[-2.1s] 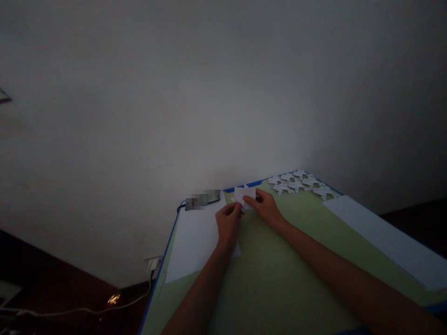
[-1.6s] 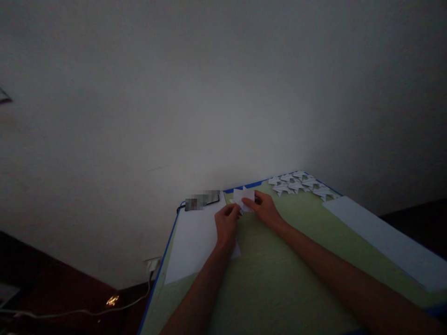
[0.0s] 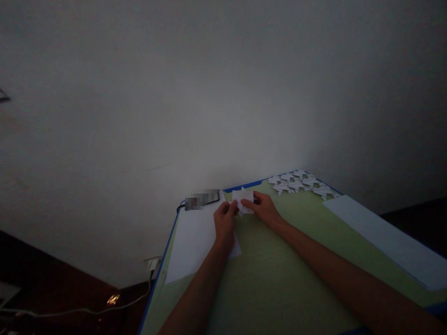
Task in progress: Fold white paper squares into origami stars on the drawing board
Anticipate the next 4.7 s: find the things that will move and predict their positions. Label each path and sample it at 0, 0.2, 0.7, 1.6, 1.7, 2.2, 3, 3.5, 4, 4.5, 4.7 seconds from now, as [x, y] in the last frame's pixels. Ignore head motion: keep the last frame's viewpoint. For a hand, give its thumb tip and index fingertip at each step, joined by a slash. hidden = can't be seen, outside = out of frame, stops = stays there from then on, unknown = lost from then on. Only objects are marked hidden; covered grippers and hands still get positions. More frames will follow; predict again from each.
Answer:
left hand: [237, 201]/[237, 210] [240, 201]/[238, 210] [246, 205]/[245, 213] [239, 201]/[238, 209] [239, 201]/[237, 211] [239, 202]/[237, 210] [241, 202]/[237, 209] [243, 201]/[239, 209] [242, 202]/[240, 206] stops

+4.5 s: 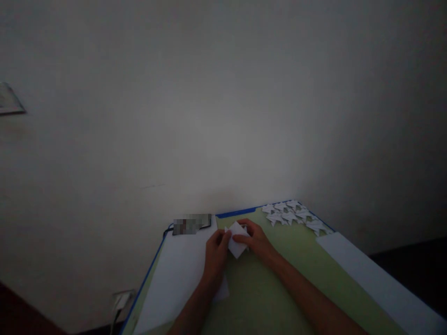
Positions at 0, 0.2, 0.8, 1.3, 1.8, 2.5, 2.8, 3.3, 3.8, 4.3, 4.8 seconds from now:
white folded paper origami star: [237, 238] [237, 239] [239, 240] [241, 244] [243, 247] [237, 242] [236, 240] [238, 232] [243, 231] stops
left hand: [232, 231]/[232, 239] [233, 232]/[232, 238] [235, 233]/[232, 241] [239, 236]/[236, 238] [241, 237]/[236, 245] [237, 233]/[233, 243] [237, 233]/[235, 242] [234, 231]/[232, 233] [241, 235]/[235, 230] [236, 232]/[236, 233] [238, 236]/[241, 225]
right hand: [233, 237]/[235, 225] [234, 238]/[235, 227] [235, 236]/[235, 230] [238, 231]/[238, 227] [240, 230]/[239, 233] [238, 234]/[229, 228] [243, 235]/[229, 228] [241, 225]/[243, 209] [239, 227]/[240, 218] [243, 223]/[240, 218] [242, 222]/[242, 223]

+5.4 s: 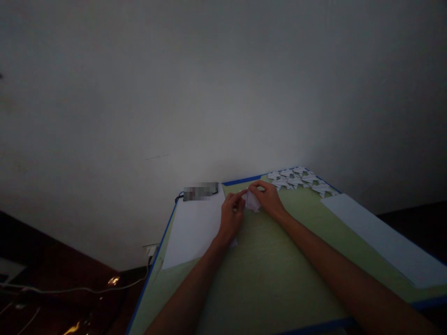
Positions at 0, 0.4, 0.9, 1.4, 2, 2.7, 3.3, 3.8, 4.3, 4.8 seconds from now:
left hand: [243, 201]/[248, 189] [244, 201]/[248, 189] [244, 201]/[243, 197] [246, 200]/[242, 198] [248, 199]/[242, 201] [250, 199]/[241, 200] [251, 201]/[247, 200] stops
right hand: [250, 186]/[249, 190] [250, 186]/[247, 189] [248, 188]/[246, 189] [249, 188]/[245, 190] [248, 186]/[245, 187] [246, 191]/[247, 193] [251, 188]/[248, 192] [245, 194]/[247, 193] [246, 191]/[248, 193] [247, 190]/[249, 194]

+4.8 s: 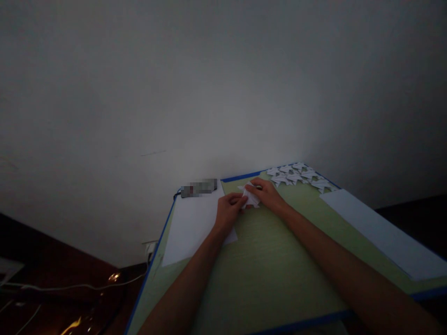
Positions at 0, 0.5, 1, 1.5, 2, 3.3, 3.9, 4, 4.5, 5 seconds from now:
white folded paper origami star: [250, 195] [251, 195] [251, 195] [251, 197] [251, 198] [252, 195] [252, 193] [252, 193] [246, 189] [240, 186]
left hand: [250, 197]/[247, 198] [249, 195]/[248, 197] [249, 195]/[247, 195] [248, 195]/[247, 196] [249, 196]/[247, 197] [251, 200]/[248, 200] [249, 195]/[247, 196] [249, 195]/[246, 196] [245, 193]/[242, 195] [241, 191]/[232, 187]
right hand: [245, 186]/[247, 190] [244, 190]/[247, 190] [245, 192]/[246, 190] [244, 194]/[245, 194] [247, 186]/[249, 195] [244, 187]/[247, 191] [245, 189]/[249, 191] [245, 189]/[249, 191] [245, 190]/[246, 179] [242, 191]/[245, 190]

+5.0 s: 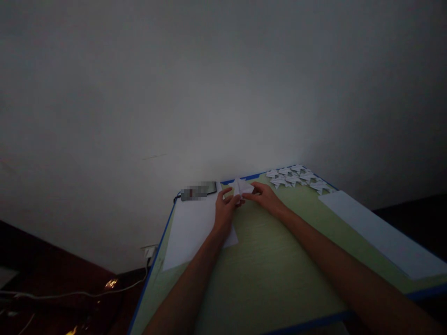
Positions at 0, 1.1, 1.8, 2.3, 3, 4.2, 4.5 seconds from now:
white folded paper origami star: [240, 189] [240, 195] [237, 197] [238, 198] [239, 198] [243, 197] [243, 197]
left hand: [241, 194]/[232, 190] [246, 196]/[242, 194] [244, 194]/[240, 195] [240, 193]/[240, 196] [232, 189]/[239, 194] [238, 192]/[239, 195] [237, 191]/[239, 195]

